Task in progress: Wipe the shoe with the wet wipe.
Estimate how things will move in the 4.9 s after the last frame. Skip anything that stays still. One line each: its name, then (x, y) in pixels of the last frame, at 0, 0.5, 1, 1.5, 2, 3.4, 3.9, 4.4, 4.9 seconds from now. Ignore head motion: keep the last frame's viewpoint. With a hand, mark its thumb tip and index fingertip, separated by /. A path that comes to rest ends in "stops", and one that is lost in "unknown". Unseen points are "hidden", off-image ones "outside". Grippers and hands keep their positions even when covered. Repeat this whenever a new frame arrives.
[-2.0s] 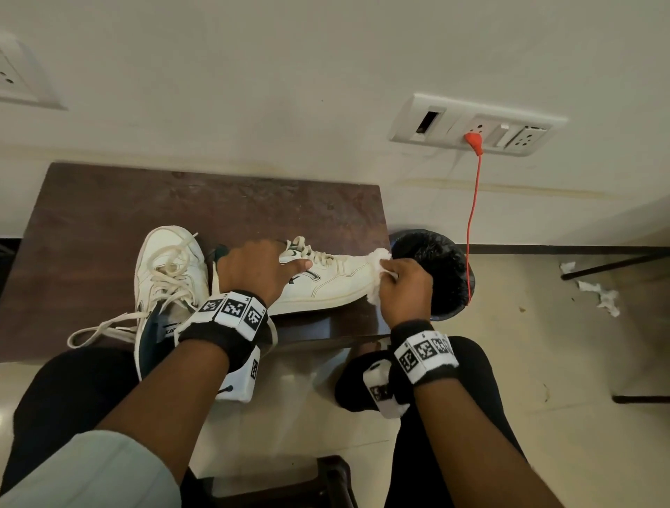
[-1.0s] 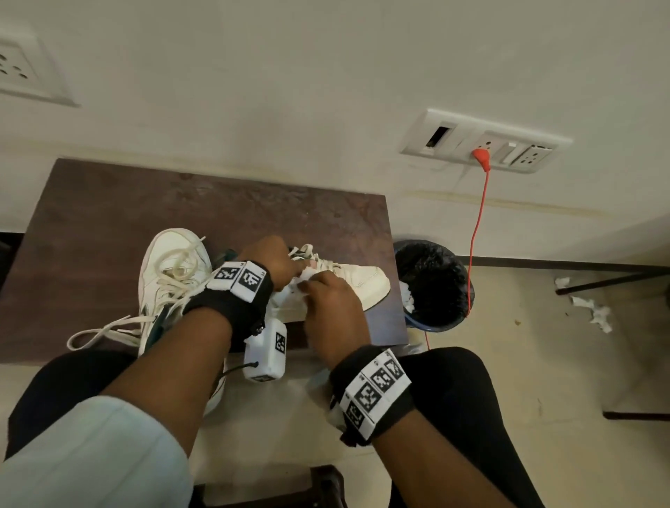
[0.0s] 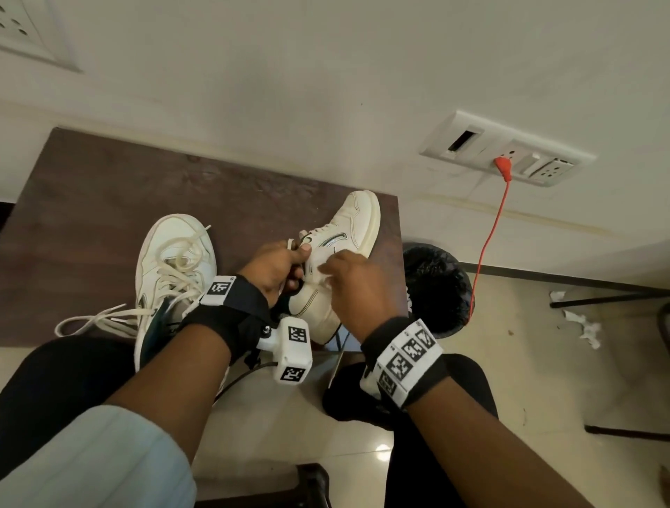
white sneaker with green lining: (333, 255) (329, 264) (333, 258) (334, 258) (334, 258) (331, 256) (333, 257) (347, 257) (343, 254)
white wet wipe: (320, 268) (330, 248) (320, 289) (309, 324) (320, 310) (333, 279) (321, 306) (326, 315) (364, 306)
left hand: (309, 248)/(307, 252) (312, 251)/(297, 253) (312, 260)/(300, 278) (311, 260)/(312, 272) (308, 261)/(304, 275) (307, 261)/(303, 279) (314, 271)/(315, 288) (333, 271)/(323, 285) (343, 285)/(332, 293)
right hand: (337, 284)/(323, 272) (343, 273)/(332, 260) (334, 312)/(324, 303) (323, 345)/(311, 332) (333, 319)/(322, 313) (347, 288)/(339, 281) (334, 316)/(326, 307) (335, 328)/(326, 320) (376, 306)/(372, 292)

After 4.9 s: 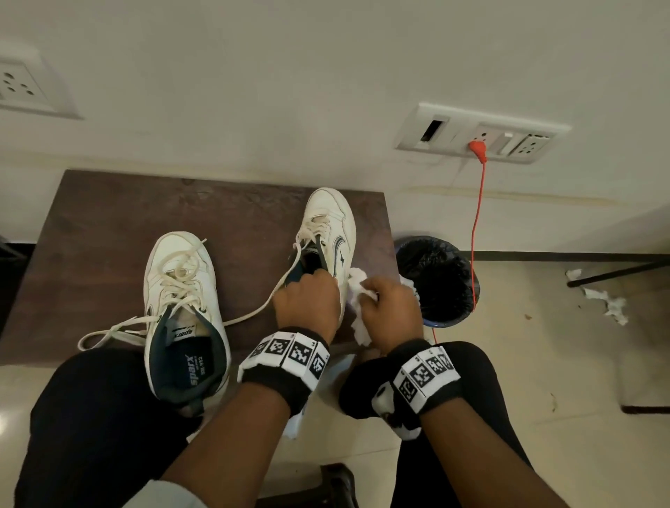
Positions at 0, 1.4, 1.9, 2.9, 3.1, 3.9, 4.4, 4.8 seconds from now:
white sneaker with green lining: (184, 316) (184, 316) (184, 316) (186, 311) (185, 310) (222, 289) (222, 285) (248, 283)
white wet wipe: (359, 299) (367, 274) (371, 297) (371, 297) (371, 297) (369, 287) (368, 281) (365, 278)
left hand: (330, 278)/(322, 287) (305, 313)/(298, 327) (280, 330)/(275, 321) (208, 352)/(193, 313) (204, 354)/(192, 313) (254, 323)/(251, 307) (262, 321)/(237, 303) (251, 316)/(238, 284)
right hand: (365, 295)/(361, 283) (331, 288)/(331, 290) (296, 309)/(310, 303) (239, 332)/(243, 329) (255, 330)/(256, 330) (332, 220)/(328, 210) (370, 286)/(368, 275) (365, 278)/(369, 275)

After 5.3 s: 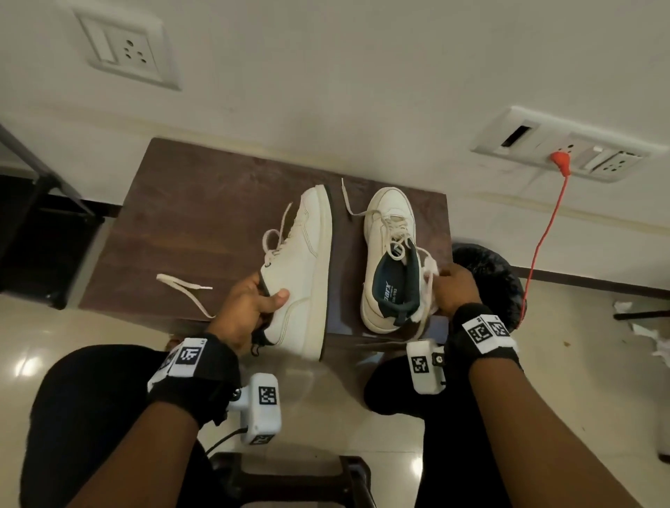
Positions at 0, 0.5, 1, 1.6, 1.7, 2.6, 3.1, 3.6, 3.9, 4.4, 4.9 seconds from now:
white sneaker with green lining: (299, 272) (315, 266) (302, 261) (306, 253) (304, 252) (292, 264) (295, 261) (294, 262) (291, 257) (286, 248) (292, 239)
white wet wipe: (429, 278) (340, 231) (299, 246) (280, 283) (288, 272) (279, 241) (305, 218) (318, 252) (306, 267) (297, 233) (298, 270)
left hand: (287, 296)/(291, 273) (313, 287)/(313, 248) (286, 274)/(307, 246) (280, 280)/(306, 252) (280, 280)/(307, 254) (272, 285)/(295, 253) (271, 284)/(294, 246) (276, 278)/(290, 244) (276, 275)/(285, 244) (269, 267)/(275, 239) (278, 266)/(283, 238)
right hand: (426, 275)/(425, 278) (347, 231)/(346, 235) (299, 262)/(292, 253) (290, 285)/(286, 267) (303, 277)/(292, 259) (298, 256)/(282, 246) (320, 233)/(308, 225) (330, 260)/(318, 251) (314, 270)/(303, 263) (311, 240)/(301, 234) (309, 281)/(299, 272)

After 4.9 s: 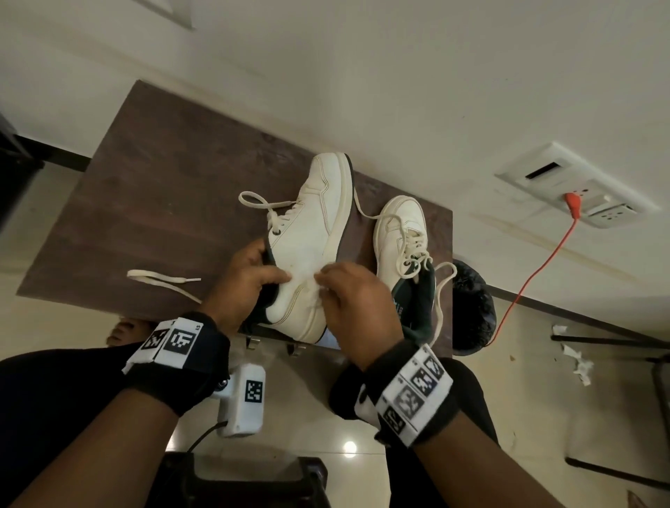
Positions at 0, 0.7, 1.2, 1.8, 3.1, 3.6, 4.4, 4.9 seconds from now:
white sneaker with green lining: (309, 244) (317, 230) (312, 229) (310, 225) (316, 216) (318, 219) (350, 262) (393, 376)
white wet wipe: (316, 283) (322, 288) (307, 309) (297, 272) (324, 231) (337, 248) (384, 242) (467, 359)
left hand: (289, 273)/(301, 243) (301, 253)/(311, 227) (293, 250)/(302, 256) (294, 308)/(301, 272) (296, 291)/(309, 263) (294, 294)/(304, 277) (338, 268)/(347, 244) (380, 329)/(389, 313)
right hand: (326, 297)/(314, 284) (329, 296)/(320, 285) (319, 313)/(306, 300) (305, 288)/(297, 270) (331, 232)/(319, 221) (346, 254)/(333, 243) (405, 256)/(385, 237) (491, 391)/(456, 350)

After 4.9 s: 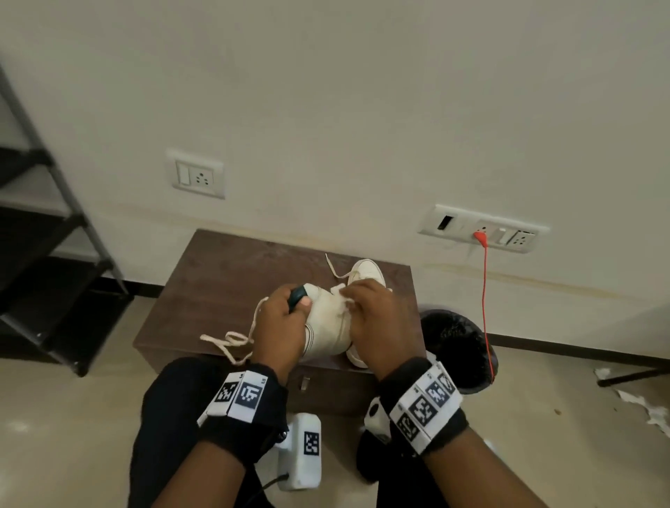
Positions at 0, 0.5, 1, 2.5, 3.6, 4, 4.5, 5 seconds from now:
white sneaker with green lining: (321, 323) (315, 318) (310, 315) (304, 326) (307, 315) (308, 316) (294, 310) (294, 305)
white wet wipe: (340, 293) (343, 315) (331, 315) (308, 293) (300, 303) (310, 272) (291, 275) (291, 275)
left hand: (307, 296)/(312, 289) (298, 283)/(306, 282) (298, 281)/(309, 284) (301, 291)/(318, 289) (294, 274)/(312, 280) (293, 274)/(312, 282) (285, 271)/(299, 276) (280, 262)/(295, 270)
right hand: (354, 305)/(337, 292) (347, 331)/(336, 313) (340, 323)/(326, 314) (320, 318)/(307, 309) (311, 336)/(302, 323) (322, 293)/(310, 286) (303, 299)/(295, 294) (305, 301)/(295, 297)

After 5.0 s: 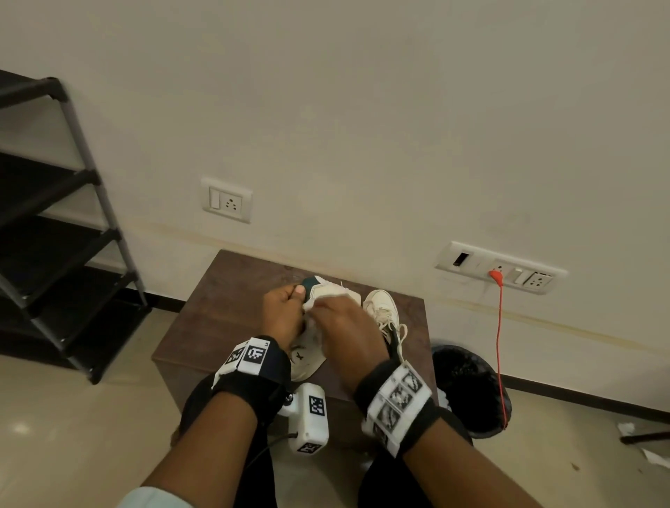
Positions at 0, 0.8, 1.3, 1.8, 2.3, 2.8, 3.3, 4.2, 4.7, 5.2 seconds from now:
white sneaker with green lining: (311, 333) (311, 324) (312, 329) (316, 360) (312, 347) (311, 355) (310, 357) stops
white wet wipe: (311, 304) (311, 290) (308, 307) (304, 326) (304, 307) (306, 316) (300, 315) (319, 306) (323, 323) (327, 320)
left hand: (301, 290)/(314, 298) (312, 306)/(323, 312) (307, 314)/(320, 308) (313, 331)/(325, 321) (303, 322)/(320, 304) (290, 294)/(318, 304) (290, 298)/(315, 305) (304, 313)/(316, 308) stops
right hand: (322, 330)/(313, 325) (318, 305)/(310, 302) (318, 321)/(310, 316) (316, 345)/(305, 332) (313, 314)/(304, 307) (315, 315)/(307, 315) (309, 325)/(302, 321) (326, 317)/(317, 314) (330, 326)/(318, 322) (332, 323)/(322, 319)

